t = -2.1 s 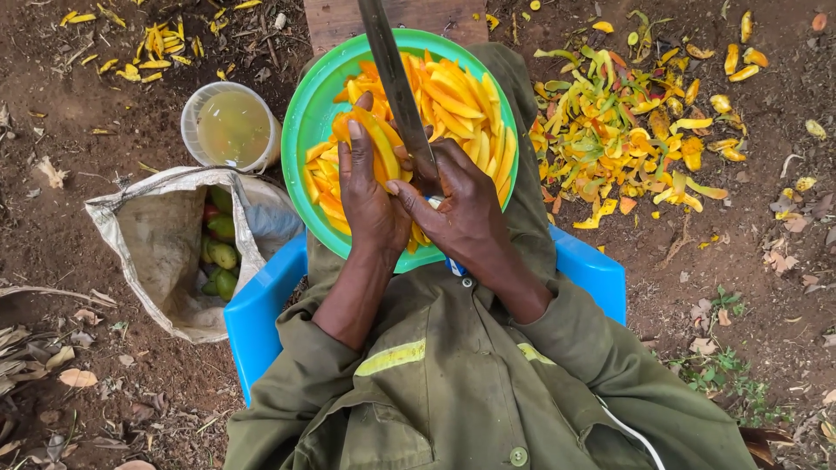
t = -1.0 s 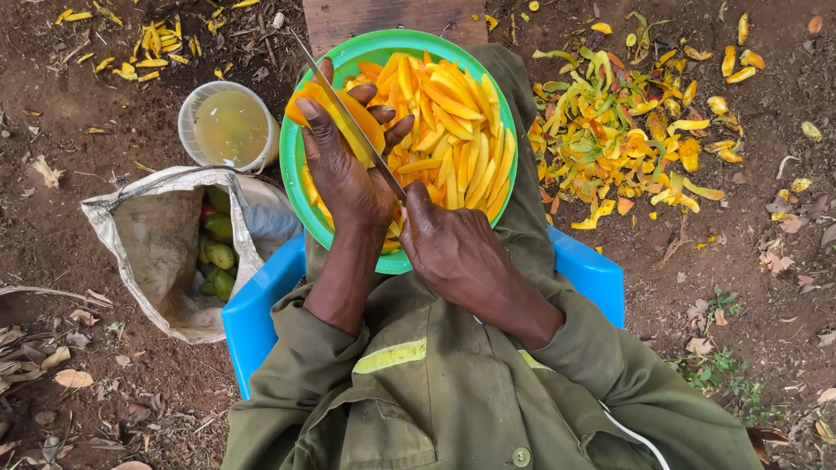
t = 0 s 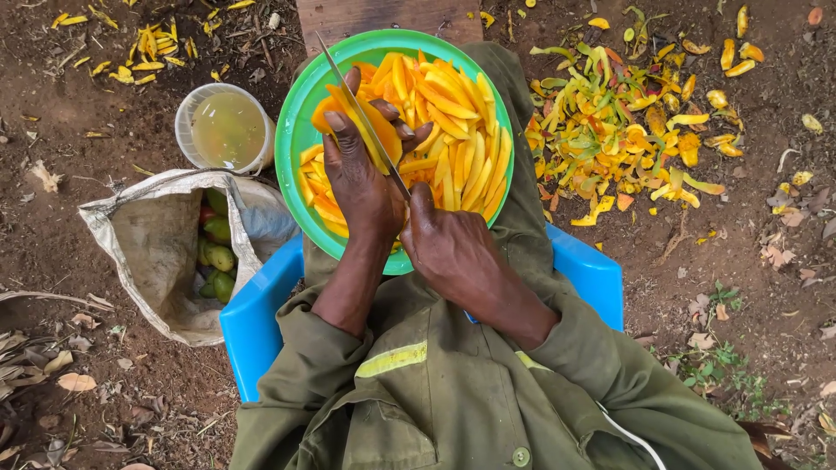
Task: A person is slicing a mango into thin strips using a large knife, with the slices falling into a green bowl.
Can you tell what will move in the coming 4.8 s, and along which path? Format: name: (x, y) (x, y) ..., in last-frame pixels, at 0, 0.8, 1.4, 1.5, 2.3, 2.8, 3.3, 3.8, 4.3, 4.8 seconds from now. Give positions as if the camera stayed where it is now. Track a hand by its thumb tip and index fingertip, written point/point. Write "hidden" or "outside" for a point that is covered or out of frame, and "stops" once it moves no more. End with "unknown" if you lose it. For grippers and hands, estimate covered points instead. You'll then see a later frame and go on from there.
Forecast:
large knife with blue handle: (379, 146) (383, 138) (407, 112) (391, 113) (390, 125) (331, 159) (369, 121) (372, 128) (348, 144) (400, 124)
peeled mango piece: (358, 127) (361, 125) (368, 144) (370, 154) (281, 157) (217, 163) (327, 161) (225, 160) (250, 156) (329, 156)
left hand: (332, 114)/(353, 73) (342, 111)/(360, 73) (338, 126)/(365, 91) (358, 133)/(371, 99) (251, 144)/(266, 113) (176, 154)/(189, 113) (311, 148)/(328, 113) (178, 163)/(198, 106) (190, 158)/(228, 94) (275, 146)/(301, 100)
right hand: (411, 224)/(418, 187) (411, 218)/(420, 183) (404, 180)/(406, 151) (398, 174)/(406, 160) (393, 197)/(394, 160) (357, 222)/(358, 188) (352, 185)/(369, 148) (358, 209)/(373, 176) (354, 214)/(365, 196) (372, 198)/(380, 149)

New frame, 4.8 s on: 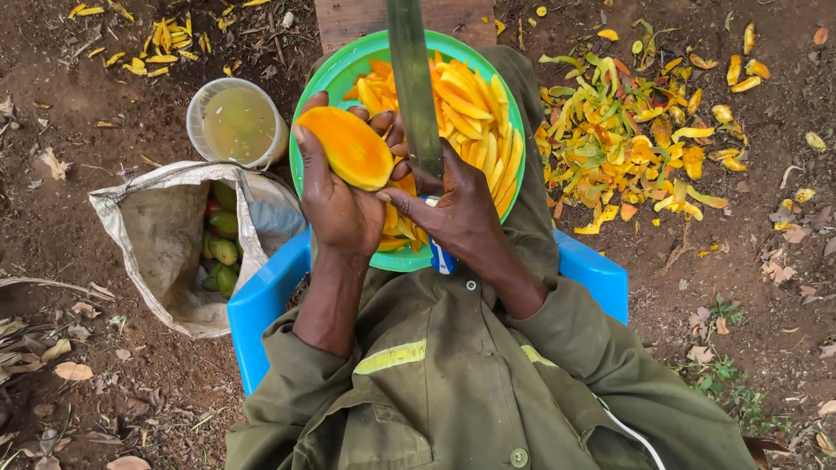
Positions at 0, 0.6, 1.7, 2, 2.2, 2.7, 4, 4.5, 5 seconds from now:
large knife with blue handle: (419, 117) (383, 141) (400, 136) (394, 135) (394, 140) (427, 125) (414, 137) (405, 132) (390, 140)
peeled mango piece: (346, 148) (346, 130) (384, 135) (390, 140) (388, 140) (397, 149) (401, 148) (417, 150) (411, 157)
left hand: (295, 135)/(321, 92) (286, 99)/(329, 93) (324, 103)/(360, 108) (322, 107)/(361, 111) (317, 109)/(355, 115) (391, 131)/(398, 133) (381, 126)/(388, 138) (403, 129)/(406, 140) (389, 137)/(405, 144)
right hand: (389, 190)/(399, 142) (412, 209)/(412, 202) (412, 198)/(416, 186) (411, 195)/(414, 177) (412, 203)/(415, 184) (440, 178)/(425, 192) (424, 199)/(430, 188) (423, 189)/(419, 188) (409, 188)/(409, 207)

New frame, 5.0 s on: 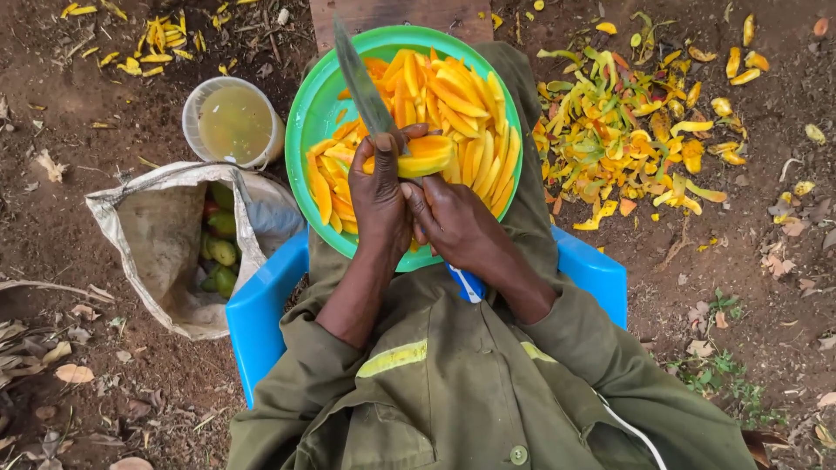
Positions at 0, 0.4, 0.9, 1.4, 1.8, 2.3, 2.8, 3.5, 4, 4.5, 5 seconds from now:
large knife with blue handle: (387, 140) (385, 144) (413, 132) (448, 127) (492, 127) (546, 89) (561, 112) (508, 135) (483, 136) (503, 123) (431, 135)
peeled mango piece: (408, 157) (405, 156) (390, 155) (386, 143) (343, 134) (347, 131) (350, 145) (376, 154) (415, 157) (434, 149) (386, 152)
yellow-green mango strip: hidden hidden (407, 164) (402, 176) (441, 159) (494, 110) (512, 141) hidden hidden hidden hidden
left hand: (385, 136)/(402, 143) (376, 135)/(398, 144) (359, 135)/(380, 141) (341, 124)/(374, 131) (291, 117)/(327, 117) (302, 121)/(329, 111) (298, 124)/(332, 112) (334, 132)/(356, 121) (385, 143)/(397, 101) (394, 142)/(418, 117) (328, 119)/(369, 117)
right hand: (406, 188)/(406, 207) (407, 189)/(408, 214) (411, 185)/(420, 196) (417, 192)/(418, 169) (455, 173)/(456, 154) (505, 120)/(511, 104) (519, 154)/(535, 142) (473, 187)/(479, 174) (458, 175)/(453, 152) (463, 174)/(471, 141) (430, 194)/(438, 178)

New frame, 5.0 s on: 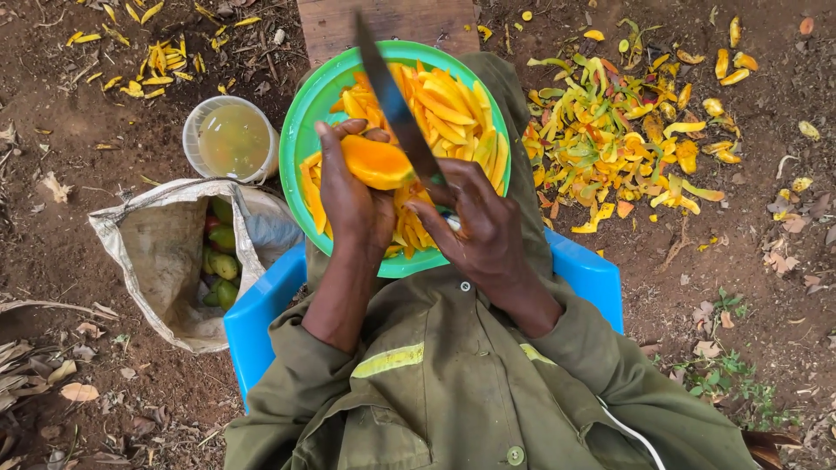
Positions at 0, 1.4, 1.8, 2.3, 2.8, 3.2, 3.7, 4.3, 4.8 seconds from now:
large knife with blue handle: (414, 144) (375, 177) (377, 158) (369, 156) (362, 161) (361, 165) (382, 173) (399, 154) (449, 148)
peeled mango piece: (375, 162) (375, 157) (390, 162) (393, 162) (391, 168) (392, 172) (367, 170) (371, 165) (376, 165)
thin orange mango slice: hidden hidden (378, 177) (384, 179) (385, 184) (386, 186) (360, 188) (375, 189) (394, 193)
left hand: (318, 132)/(358, 129) (321, 129)/(344, 123) (305, 131)/(370, 127) (308, 140)/(366, 132) (313, 144)/(375, 133) (317, 142)/(373, 142) (304, 144)/(350, 138) (325, 148)/(340, 132) (321, 141)/(348, 121)
right hand: (416, 200)/(422, 184) (404, 227)/(411, 221) (401, 213)/(409, 210) (397, 210)/(415, 226) (397, 214)/(411, 229) (386, 208)/(408, 227) (409, 218)/(426, 225) (395, 199)/(403, 199) (420, 205)/(421, 185)

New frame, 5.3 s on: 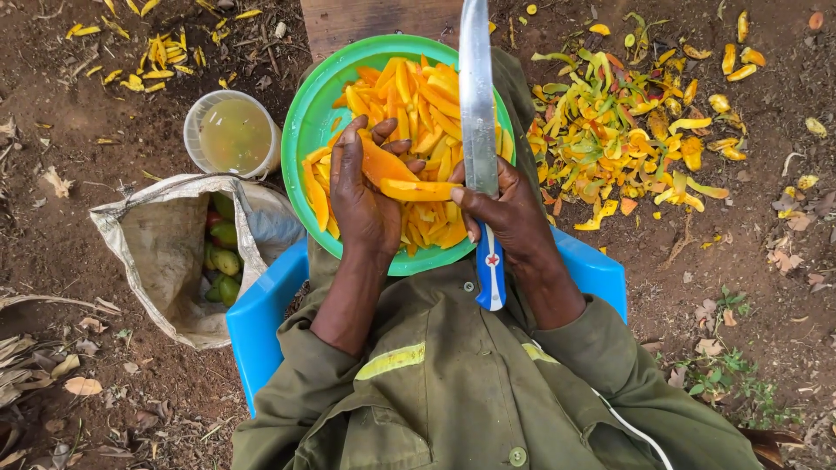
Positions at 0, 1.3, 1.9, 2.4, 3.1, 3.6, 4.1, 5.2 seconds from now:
large knife with blue handle: (479, 144) (454, 133) (434, 120) (328, 121) (321, 166) (306, 208) (369, 107) (420, 120)
peeled mango piece: (384, 163) (380, 184) (264, 168) (238, 177) (250, 174) (252, 175) (327, 139) (372, 154)
thin orange mango slice: (421, 191) (401, 176) (389, 164) (331, 157) hidden hidden hidden hidden
left hand: (349, 137)/(363, 120) (353, 142)/(358, 126) (224, 139)/(222, 125) (196, 157)/(191, 140) (216, 156)/(220, 141) (219, 155)/(221, 141) (256, 117)/(300, 76) (368, 134)/(372, 125)
right hand: (451, 196)/(451, 183) (428, 187)/(428, 175) (410, 168)/(408, 151) (346, 159)/(357, 163) (342, 184)/(338, 179) (332, 227)/(337, 210) (357, 185)/(378, 160) (427, 187)/(433, 168)

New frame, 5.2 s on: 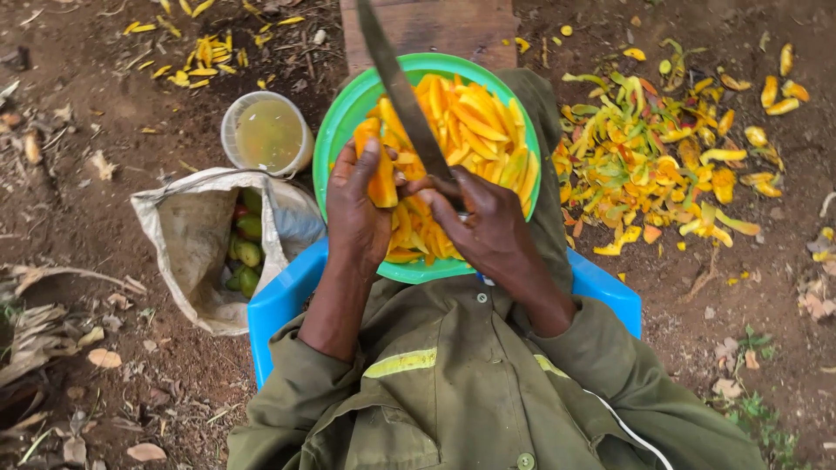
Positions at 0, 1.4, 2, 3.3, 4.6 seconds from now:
large knife with blue handle: (421, 133) (365, 184) (350, 182) (362, 132) (398, 174)
peeled mango piece: (376, 164) (383, 208) (354, 207) (370, 210) (379, 209)
left hand: (372, 145)/(377, 136) (377, 199)/(382, 171) (345, 186)/(355, 161) (349, 183)/(381, 183) (406, 233)/(398, 183)
right hand: (427, 199)/(434, 181) (416, 214)/(400, 179) (403, 211)/(380, 172) (371, 187)/(377, 186) (427, 200)/(442, 224)

